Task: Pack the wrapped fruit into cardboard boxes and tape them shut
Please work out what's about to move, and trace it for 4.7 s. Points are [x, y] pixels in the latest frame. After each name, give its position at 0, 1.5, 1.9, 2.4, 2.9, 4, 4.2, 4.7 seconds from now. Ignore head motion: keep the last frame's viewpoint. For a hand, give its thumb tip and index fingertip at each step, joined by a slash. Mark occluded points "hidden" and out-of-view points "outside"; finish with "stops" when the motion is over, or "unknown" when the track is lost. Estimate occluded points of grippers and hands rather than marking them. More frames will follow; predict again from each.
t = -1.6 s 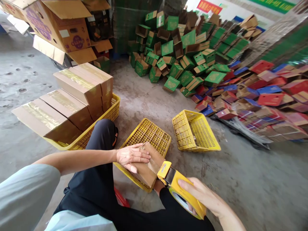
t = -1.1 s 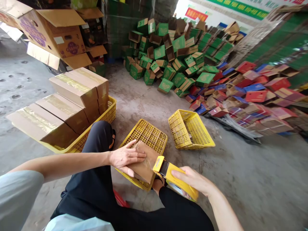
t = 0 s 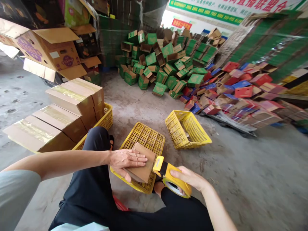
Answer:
small brown cardboard box: [141, 163] [146, 165] [145, 165] [148, 169] [131, 163] [139, 166] stops
yellow tape dispenser: [172, 176] [174, 183] [176, 186] [166, 183] [162, 182] [145, 163] [146, 163] [151, 168]
left hand: [130, 183]/[146, 164] [142, 187]/[153, 175] [140, 187]/[154, 174] [146, 172]/[155, 159] [133, 144]/[132, 154] [127, 170]/[134, 154] [126, 168]/[134, 154] [128, 172]/[135, 155]
right hand: [170, 170]/[172, 179] [177, 181]/[170, 186] [179, 187]/[173, 189] [165, 181]/[162, 186] [159, 178]/[161, 184] [141, 157]/[145, 165] [142, 158]/[146, 166] [146, 162]/[151, 170]

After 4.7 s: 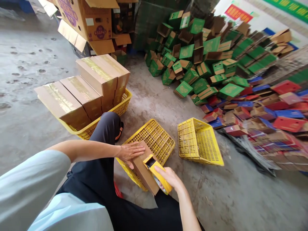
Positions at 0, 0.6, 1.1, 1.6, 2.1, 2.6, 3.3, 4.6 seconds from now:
yellow tape dispenser: [157, 173] [159, 177] [161, 180] [165, 187] [165, 187] [169, 194] [174, 201] [169, 193]
left hand: [135, 169]/[145, 154] [138, 173]/[148, 158] [142, 180]/[152, 164] [141, 178]/[152, 164] [144, 188]/[156, 169] [144, 187]/[155, 169] [146, 192]/[159, 175] [141, 142]/[139, 145]
right hand: [155, 165]/[157, 175] [157, 170]/[158, 179] [158, 173]/[160, 182] [162, 178]/[164, 189] [161, 178]/[164, 189] [166, 186]/[167, 194] [169, 190]/[171, 200] [164, 182]/[167, 196]

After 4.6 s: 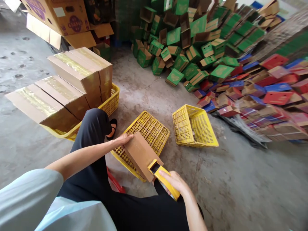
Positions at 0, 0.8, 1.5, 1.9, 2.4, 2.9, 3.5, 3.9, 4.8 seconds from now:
small brown cardboard box: [142, 156] [139, 153] [132, 150] [132, 150] [132, 150] [131, 150] [131, 150] [132, 149] [134, 154]
yellow tape dispenser: [164, 179] [161, 177] [160, 179] [160, 182] [164, 186] [162, 187] [168, 195] [167, 195] [159, 184]
left hand: [134, 135]/[133, 138] [131, 158]/[148, 149] [130, 163]/[142, 150] [129, 171]/[143, 159] [129, 170]/[143, 158] [133, 181]/[149, 166] [133, 179]/[148, 168] [134, 185]/[150, 174] [137, 138]/[136, 126]
right hand: [159, 169]/[163, 182] [157, 169]/[159, 179] [156, 171]/[158, 180] [156, 173]/[158, 181] [159, 177]/[161, 185] [159, 179]/[161, 188] [164, 187]/[168, 199] [163, 186]/[166, 199] [153, 176]/[157, 186]

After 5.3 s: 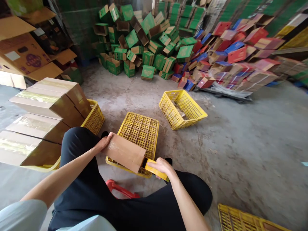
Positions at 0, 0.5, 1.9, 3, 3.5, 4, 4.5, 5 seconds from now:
small brown cardboard box: [125, 153] [141, 160] [122, 149] [123, 149] [125, 150] [125, 149] [126, 152] [122, 156]
yellow tape dispenser: [167, 172] [179, 173] [147, 154] [159, 161] [164, 164] [162, 167] [156, 167] [153, 170]
left hand: [112, 132]/[112, 140] [122, 140]/[125, 145] [112, 172]/[129, 150] [118, 177]/[138, 152] [123, 177]/[142, 156] [127, 173]/[141, 161] [125, 140]/[125, 125] [116, 135]/[123, 148]

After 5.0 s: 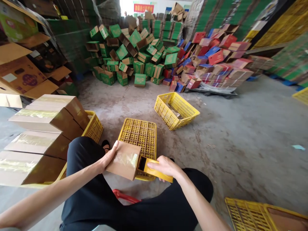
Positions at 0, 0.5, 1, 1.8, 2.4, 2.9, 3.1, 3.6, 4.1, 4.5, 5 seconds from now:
small brown cardboard box: [124, 160] [134, 160] [134, 161] [135, 161] [134, 159] [136, 160] [136, 160] [129, 153] stops
yellow tape dispenser: [155, 169] [149, 161] [140, 156] [144, 159] [153, 160] [153, 161] [152, 161] [144, 155] [148, 158] [150, 159] hidden
left hand: [117, 141]/[124, 153] [118, 141]/[125, 147] [125, 171]/[128, 150] [129, 175]/[132, 154] [130, 175]/[134, 154] [138, 180]/[141, 156] [137, 173]/[140, 156] [130, 167]/[134, 149] [130, 168]/[134, 149] [135, 174]/[138, 151] [134, 174]/[138, 152]
right hand: [148, 166]/[154, 171] [143, 157]/[151, 166] [134, 151]/[140, 158] [139, 154]/[145, 161] [146, 156]/[153, 164] [147, 157]/[153, 165] [146, 157]/[153, 165] [138, 149]/[144, 158] [143, 153]/[149, 162] [145, 154]/[150, 162] unknown

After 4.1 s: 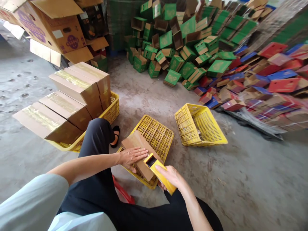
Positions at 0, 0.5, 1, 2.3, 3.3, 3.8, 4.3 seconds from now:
yellow tape dispenser: [160, 173] [161, 175] hidden [174, 193] [186, 213] [172, 196] [162, 185]
left hand: [137, 172]/[147, 155] [139, 179]/[150, 159] [138, 179]/[149, 159] [144, 191]/[159, 171] [142, 190]/[160, 179] [142, 193]/[157, 181] [142, 194]/[157, 181]

